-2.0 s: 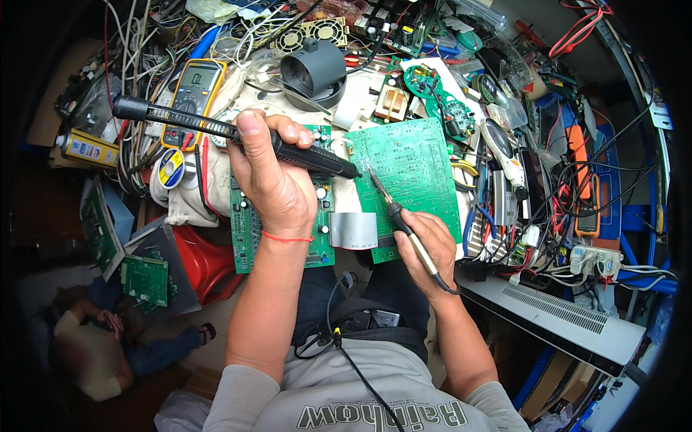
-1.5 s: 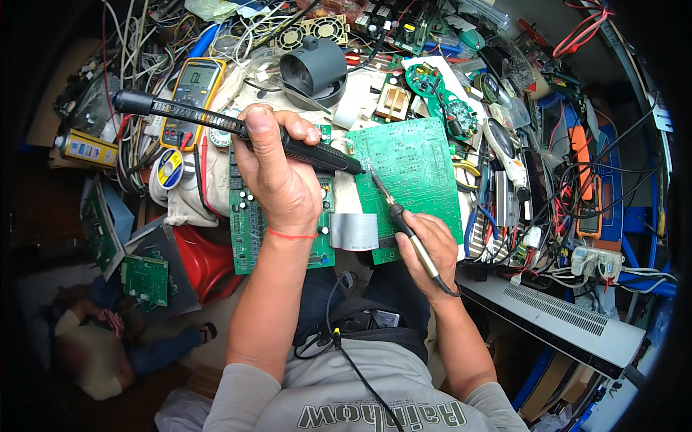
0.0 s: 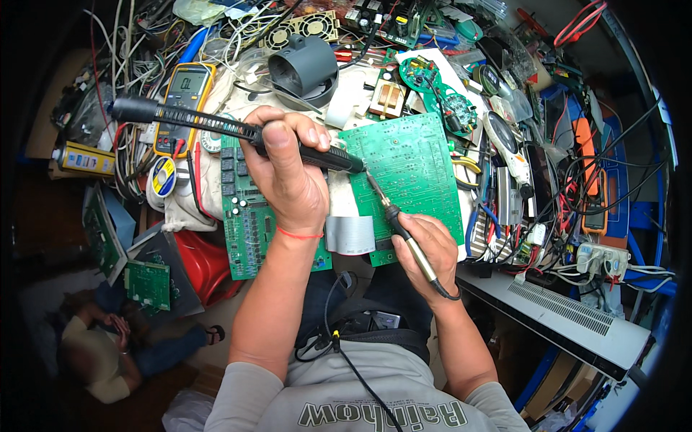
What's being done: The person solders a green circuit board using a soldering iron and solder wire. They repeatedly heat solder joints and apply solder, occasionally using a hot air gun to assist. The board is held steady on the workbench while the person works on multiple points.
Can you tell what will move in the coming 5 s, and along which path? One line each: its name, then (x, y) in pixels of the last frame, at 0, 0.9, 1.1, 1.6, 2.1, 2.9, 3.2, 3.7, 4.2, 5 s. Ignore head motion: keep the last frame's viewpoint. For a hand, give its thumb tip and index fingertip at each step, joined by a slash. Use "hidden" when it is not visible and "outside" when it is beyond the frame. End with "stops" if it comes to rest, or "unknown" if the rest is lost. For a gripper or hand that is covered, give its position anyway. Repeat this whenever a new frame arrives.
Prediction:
black desoldering pump: (251, 134) (312, 342) (339, 336) (369, 356) (163, 311) (210, 157) (231, 142) (246, 139) (244, 149) (323, 343)
soldering iron: (403, 231) (463, 273) (414, 312) (360, 330) (426, 227) (407, 227) (407, 228) (407, 228) (407, 230) (439, 285)
left hand: (270, 127)/(278, 111) (321, 319)/(289, 318) (330, 321)/(329, 321) (369, 340)/(369, 337) (200, 334)/(185, 270) (207, 160)/(236, 125) (252, 141)/(263, 115) (265, 140)/(275, 114) (256, 152)/(272, 126) (315, 321)/(299, 322)
right hand: (397, 238)/(402, 216) (494, 300)/(468, 249) (449, 324)/(413, 283) (378, 352)/(360, 301) (414, 233)/(422, 209) (399, 234)/(406, 211) (399, 235)/(406, 211) (398, 236)/(404, 212) (397, 237)/(404, 213) (468, 301)/(438, 264)

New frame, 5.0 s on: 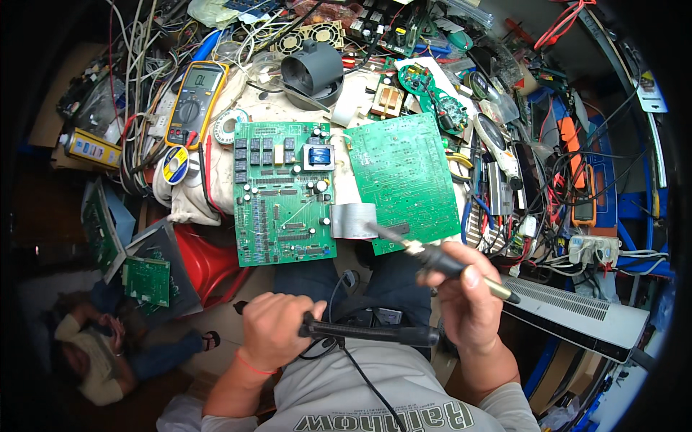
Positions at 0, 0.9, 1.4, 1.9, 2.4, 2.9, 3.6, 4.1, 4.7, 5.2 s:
black desoldering pump: (330, 328) (323, 304) (138, 276) (147, 264) (146, 263) (146, 266) (154, 260) (152, 252) (161, 236) (162, 234)
soldering iron: (441, 260) (437, 233) (412, 217) (410, 215) (414, 217) (412, 216) (406, 219) stops
left hand: (321, 307)/(306, 307) (317, 296)/(313, 291) (115, 319)/(145, 241) (130, 296)/(162, 234) (133, 291)/(162, 236) (129, 300)/(158, 237) (124, 310)/(161, 223) (121, 291)/(161, 216) (123, 279)/(172, 200) (125, 275)/(176, 198)
right hand: (469, 273)/(439, 243) (439, 252)/(429, 217) (402, 223)/(410, 202) (400, 222)/(408, 201) (403, 223)/(411, 203) (402, 223)/(409, 201) (398, 227)/(405, 204) stops

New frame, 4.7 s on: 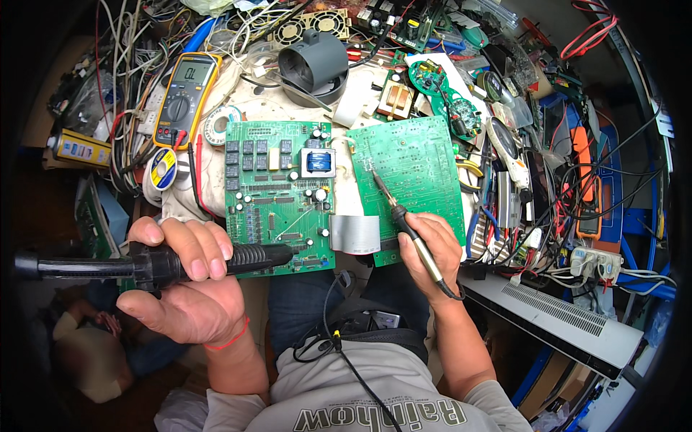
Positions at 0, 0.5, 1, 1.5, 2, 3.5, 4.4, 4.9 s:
black desoldering pump: (146, 267) (147, 264) (159, 244) (175, 207) (235, 146) (232, 153) (245, 135) (259, 129)
soldering iron: (411, 230) (412, 230) (411, 229) (410, 229) (411, 230) (424, 221) (419, 223) (418, 224)
left hand: (112, 317)/(155, 224) (114, 311)/(159, 221) (116, 297)/(173, 195) (128, 255)/(196, 156) (211, 156)/(265, 116) (219, 158)/(257, 128) (236, 139)/(270, 110) (236, 148)/(289, 106)
right hand: (402, 237)/(409, 215) (402, 236)/(410, 215) (402, 236)/(409, 214) (401, 236)/(409, 214) (400, 237)/(409, 215) (414, 226)/(420, 206) (412, 229)/(417, 210) (411, 229)/(417, 211)

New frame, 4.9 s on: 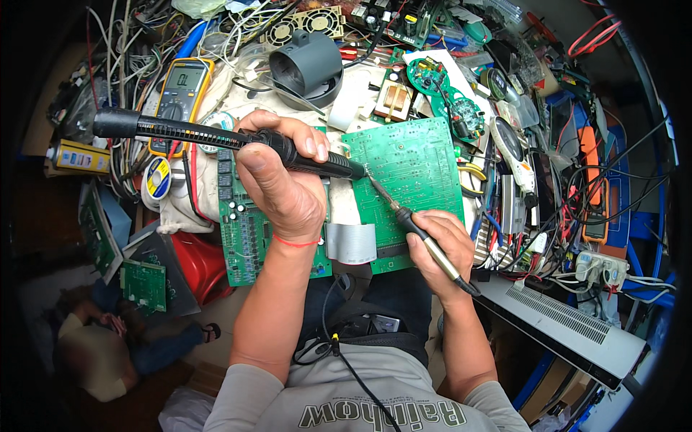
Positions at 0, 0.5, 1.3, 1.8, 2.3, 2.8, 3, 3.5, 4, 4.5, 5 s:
black desoldering pump: (243, 141) (245, 147) (271, 356) (340, 360) (293, 318) (210, 291) (215, 291) (219, 288) (220, 283) (267, 262) (280, 241)
soldering iron: (417, 230) (438, 242) (480, 268) (375, 342) (442, 241) (414, 238) stops
left hand: (219, 164)/(276, 114) (235, 169)/(276, 121) (314, 356)/(267, 322) (354, 355)/(351, 357) (300, 305)/(288, 305) (252, 269)/(230, 279) (257, 270)/(236, 278) (260, 271)/(237, 276) (257, 268)/(237, 275) (277, 254)/(258, 253) (274, 246)/(262, 236)

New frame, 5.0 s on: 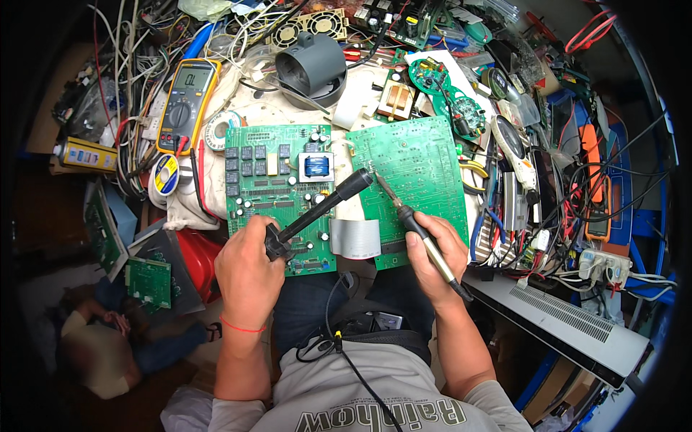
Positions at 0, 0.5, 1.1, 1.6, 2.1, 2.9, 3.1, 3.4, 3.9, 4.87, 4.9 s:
black desoldering pump: (285, 237) (287, 235) (292, 232) (298, 224) (300, 224) (285, 226) (272, 235) (249, 244) (271, 245) (232, 245) (228, 245)
left hand: (279, 242)/(268, 231) (278, 242)/(271, 230) (279, 244)/(275, 227) (279, 242)/(278, 218) (280, 242)/(278, 215) (273, 238)/(268, 221) (268, 239)/(257, 231) (250, 248)/(236, 243) (255, 254)/(253, 238) (233, 253)/(228, 241) (232, 253)/(225, 242)
right hand: (406, 236)/(418, 214) (405, 236)/(417, 214) (410, 235)/(422, 212) (411, 234)/(423, 212) (409, 234)/(420, 213) (412, 232)/(420, 213) (412, 232)/(420, 213) (414, 230)/(420, 210) (417, 227)/(424, 207) stops

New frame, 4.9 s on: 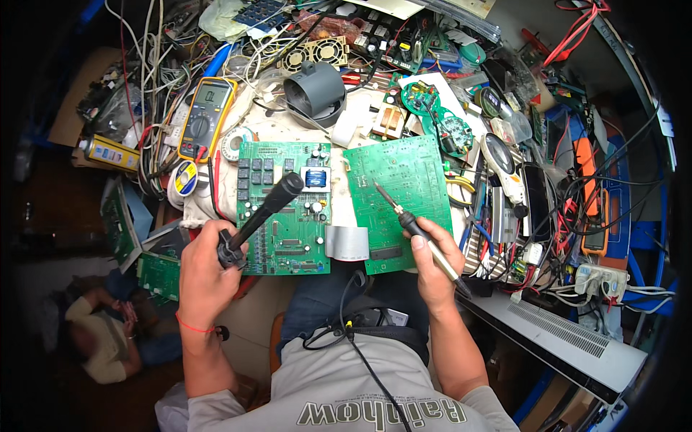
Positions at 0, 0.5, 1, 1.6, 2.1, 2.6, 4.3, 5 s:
black desoldering pump: (236, 242) (299, 202) (331, 197) (337, 198) (337, 195) (338, 195) (338, 194) (274, 213)
left hand: (239, 249)/(233, 238) (284, 207)/(283, 195) (309, 203)/(311, 187) (316, 205)/(319, 189) (320, 203)/(320, 186) (319, 203)/(321, 184) (320, 202)/(320, 188) (259, 220)/(258, 197)

